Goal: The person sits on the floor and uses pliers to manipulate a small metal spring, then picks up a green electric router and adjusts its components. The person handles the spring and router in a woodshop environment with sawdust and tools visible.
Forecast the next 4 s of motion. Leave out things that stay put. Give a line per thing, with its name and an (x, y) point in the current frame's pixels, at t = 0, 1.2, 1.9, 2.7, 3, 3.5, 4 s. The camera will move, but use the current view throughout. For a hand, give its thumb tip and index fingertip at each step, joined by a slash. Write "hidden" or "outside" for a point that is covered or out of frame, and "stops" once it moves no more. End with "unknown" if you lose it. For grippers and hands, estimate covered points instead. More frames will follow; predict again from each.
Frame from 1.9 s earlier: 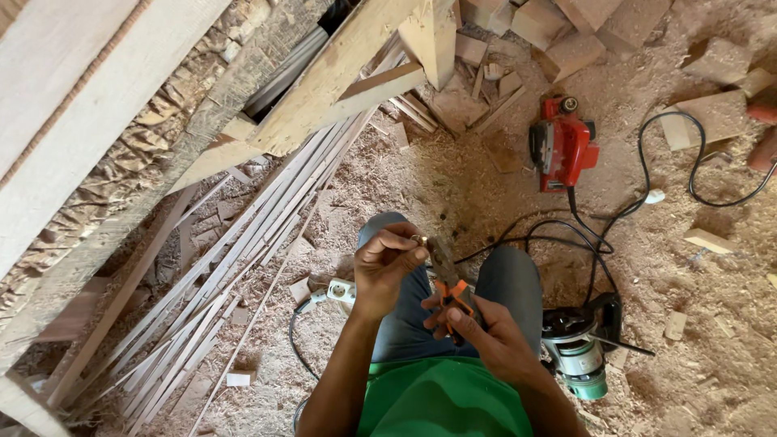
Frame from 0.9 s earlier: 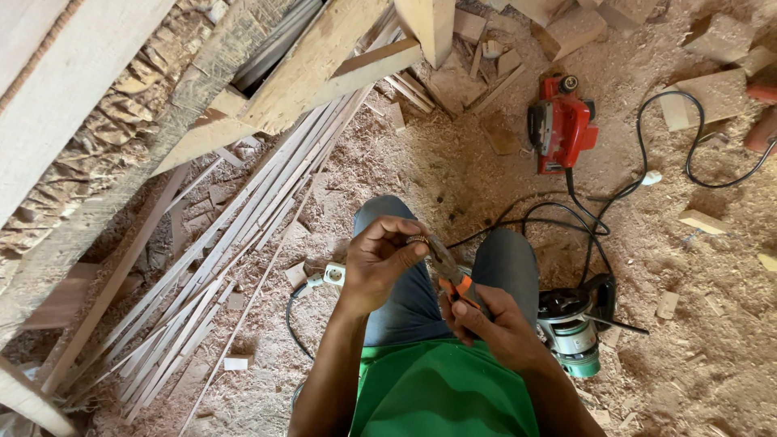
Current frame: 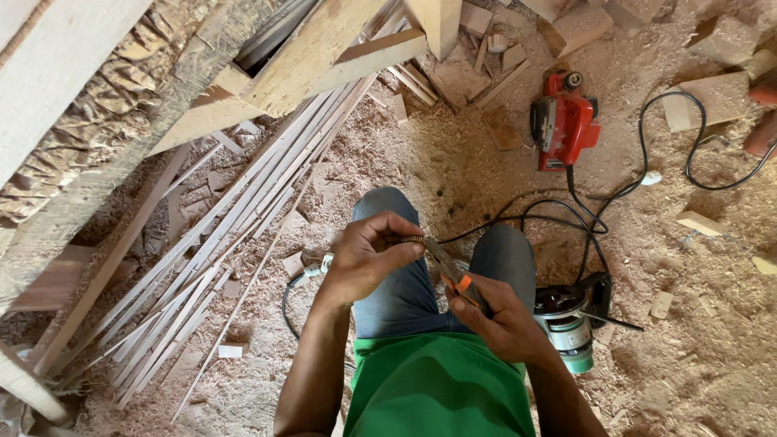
orange-handled pliers: (458, 278) (477, 280) (473, 283) (471, 284) (471, 285) (467, 297) (455, 298)
small metal spring with carbon brush: (410, 239) (417, 248) (420, 248) (419, 251) (420, 251) (413, 257) (407, 256)
left hand: (419, 251)/(419, 238) (430, 251)/(416, 250) (429, 255)/(424, 255) (428, 258)/(420, 258) (429, 257)/(421, 256) (425, 262)/(424, 264) (416, 261)/(417, 261)
right hand: (457, 302)/(446, 295) (474, 301)/(494, 297) (467, 306)/(472, 300) (464, 307)/(473, 301) (462, 305)/(473, 304) (467, 319)/(468, 329) (454, 316)/(456, 310)

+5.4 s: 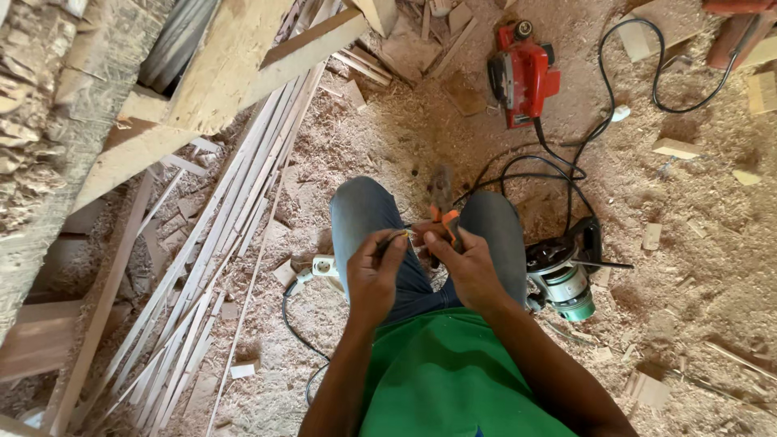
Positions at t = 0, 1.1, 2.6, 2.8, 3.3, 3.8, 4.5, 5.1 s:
orange-handled pliers: (443, 212) (437, 216) (438, 212) (436, 212) (433, 203) (431, 202) (432, 204) (418, 209)
small metal spring with carbon brush: (396, 237) (410, 238) (426, 252) (426, 255) (426, 251) (414, 249) (411, 251) (403, 256)
left hand: (398, 241)/(402, 235) (405, 250)/(417, 237) (420, 257)/(421, 247) (421, 256)/(422, 248) (420, 255)/(422, 246) (408, 255)/(407, 246) (407, 259)/(409, 247) (403, 263)/(401, 251)
right hand: (432, 239)/(420, 232) (421, 245)/(420, 244) (440, 252)/(439, 247) (441, 252)/(437, 246) (434, 244)/(430, 240) (431, 242)/(428, 239) (422, 241)/(418, 241) (411, 246)/(408, 242)

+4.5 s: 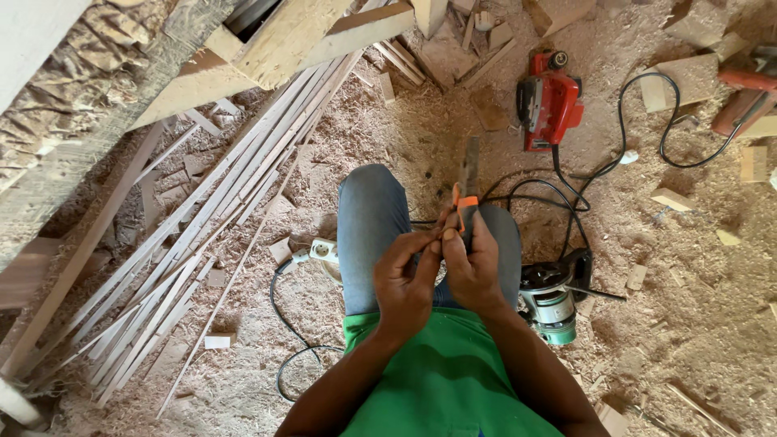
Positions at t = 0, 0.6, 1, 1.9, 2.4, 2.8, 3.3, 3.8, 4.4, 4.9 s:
orange-handled pliers: (467, 198) (459, 198) (448, 193) (469, 210) (446, 247) (446, 247) (457, 250) (466, 250) (468, 253) (463, 245)
small metal spring with carbon brush: (438, 239) (435, 242) (435, 240) (420, 222) (423, 214) (424, 215) (429, 217) stops
left hand: (435, 246)/(439, 234) (432, 249)/(434, 236) (429, 239)/(429, 231) (411, 216)/(417, 213) (413, 209)/(419, 207) (413, 210)/(419, 208) (421, 214)/(426, 210) (431, 214)/(431, 215) (434, 213)/(433, 217) (435, 221)/(432, 219)
right hand: (449, 232)/(446, 231) (445, 233)/(442, 229) (446, 231)/(437, 220) (452, 232)/(448, 225) (436, 264)/(441, 260) (436, 263)/(444, 260) (450, 267)/(453, 271) (464, 273)/(457, 273) (457, 269)/(462, 267) (463, 257)/(478, 259)

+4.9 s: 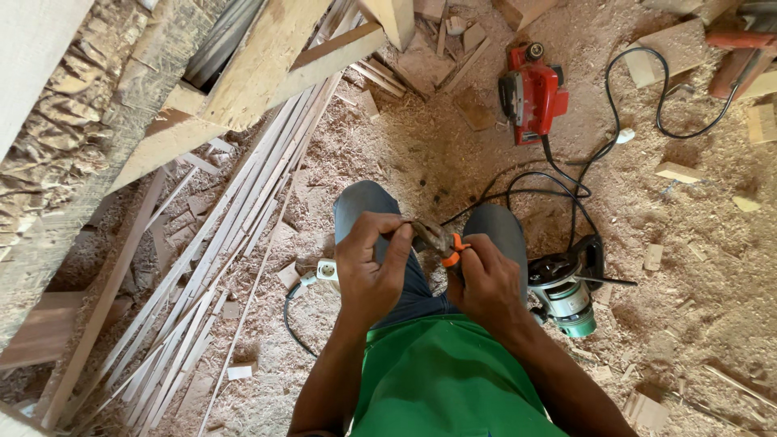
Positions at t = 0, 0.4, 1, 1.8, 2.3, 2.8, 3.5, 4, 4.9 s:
orange-handled pliers: (447, 246) (434, 242) (438, 266) (436, 262) (433, 261) (429, 257) (426, 258) (443, 239) (449, 155)
small metal spring with carbon brush: (407, 226) (391, 221) (394, 228) (392, 231) (392, 229) (385, 231) (392, 225) (389, 223) (361, 233)
left hand: (407, 229)/(404, 227) (400, 227)/(399, 214) (394, 229)/(401, 226) (393, 230)/(397, 232) (390, 226)/(393, 232) (385, 228)/(386, 231) (385, 220)/(389, 223) (386, 224)/(391, 228) (353, 240)/(365, 235)
right hand: (448, 258)/(463, 258) (438, 261)/(449, 259) (431, 286)/(434, 290) (434, 280)/(441, 285) (433, 280)/(436, 282) (436, 274)/(440, 265) (431, 280)/(437, 283) (437, 259)/(440, 258) (450, 180)/(455, 174)

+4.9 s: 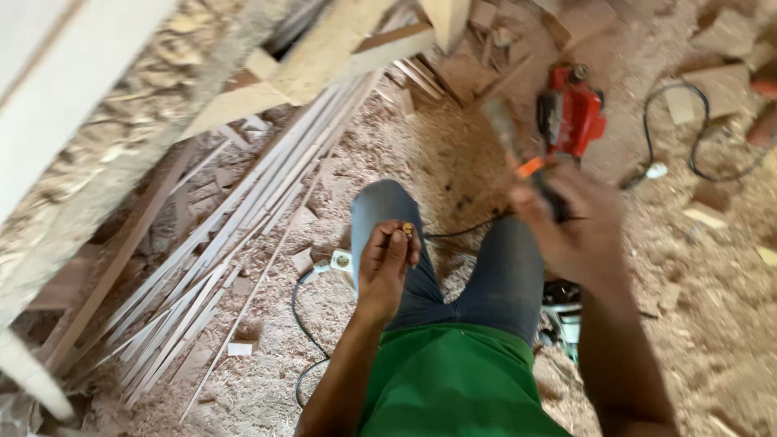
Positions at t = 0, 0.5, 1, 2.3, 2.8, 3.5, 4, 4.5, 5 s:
small metal spring with carbon brush: (407, 229) (374, 228) (363, 226) (388, 248) (394, 244) (451, 269) (561, 374) outside outside
left hand: (399, 235)/(410, 232) (380, 236)/(380, 227) (369, 235)/(369, 222) (399, 258)/(395, 251) (402, 253)/(407, 246) (452, 280)/(462, 247) (497, 215)/(490, 198) (466, 209)/(458, 200) (533, 360)/(524, 356)

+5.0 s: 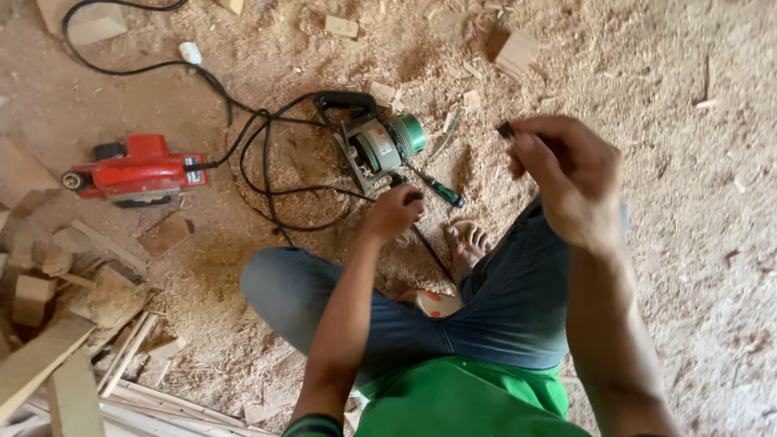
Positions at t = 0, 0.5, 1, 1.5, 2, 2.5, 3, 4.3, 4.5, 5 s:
small metal spring with carbon brush: (506, 130) (522, 136) (503, 134) (486, 132) (469, 130) (441, 129) hidden hidden hidden hidden
green and silver electric router: (378, 146) (391, 144) (369, 169) (346, 166) (395, 132) (386, 126) (389, 129) (395, 130) (394, 127) (401, 134)
left hand: (422, 203)/(420, 205) (401, 179)/(384, 200) (395, 196)/(394, 191) (350, 168)/(347, 177) (391, 123)/(393, 133) (391, 111)/(379, 110) (398, 116)/(384, 111) (405, 114)/(393, 110) (403, 113)/(392, 112) (426, 109)/(401, 97)
right hand: (523, 142)/(517, 128) (522, 146)/(523, 139) (461, 167)/(463, 157) (469, 156)/(469, 145) (481, 132)/(476, 131) (450, 132)/(448, 126) (427, 134)/(427, 128) (433, 142)/(437, 137) (427, 135)/(429, 138) (449, 150)/(438, 133)

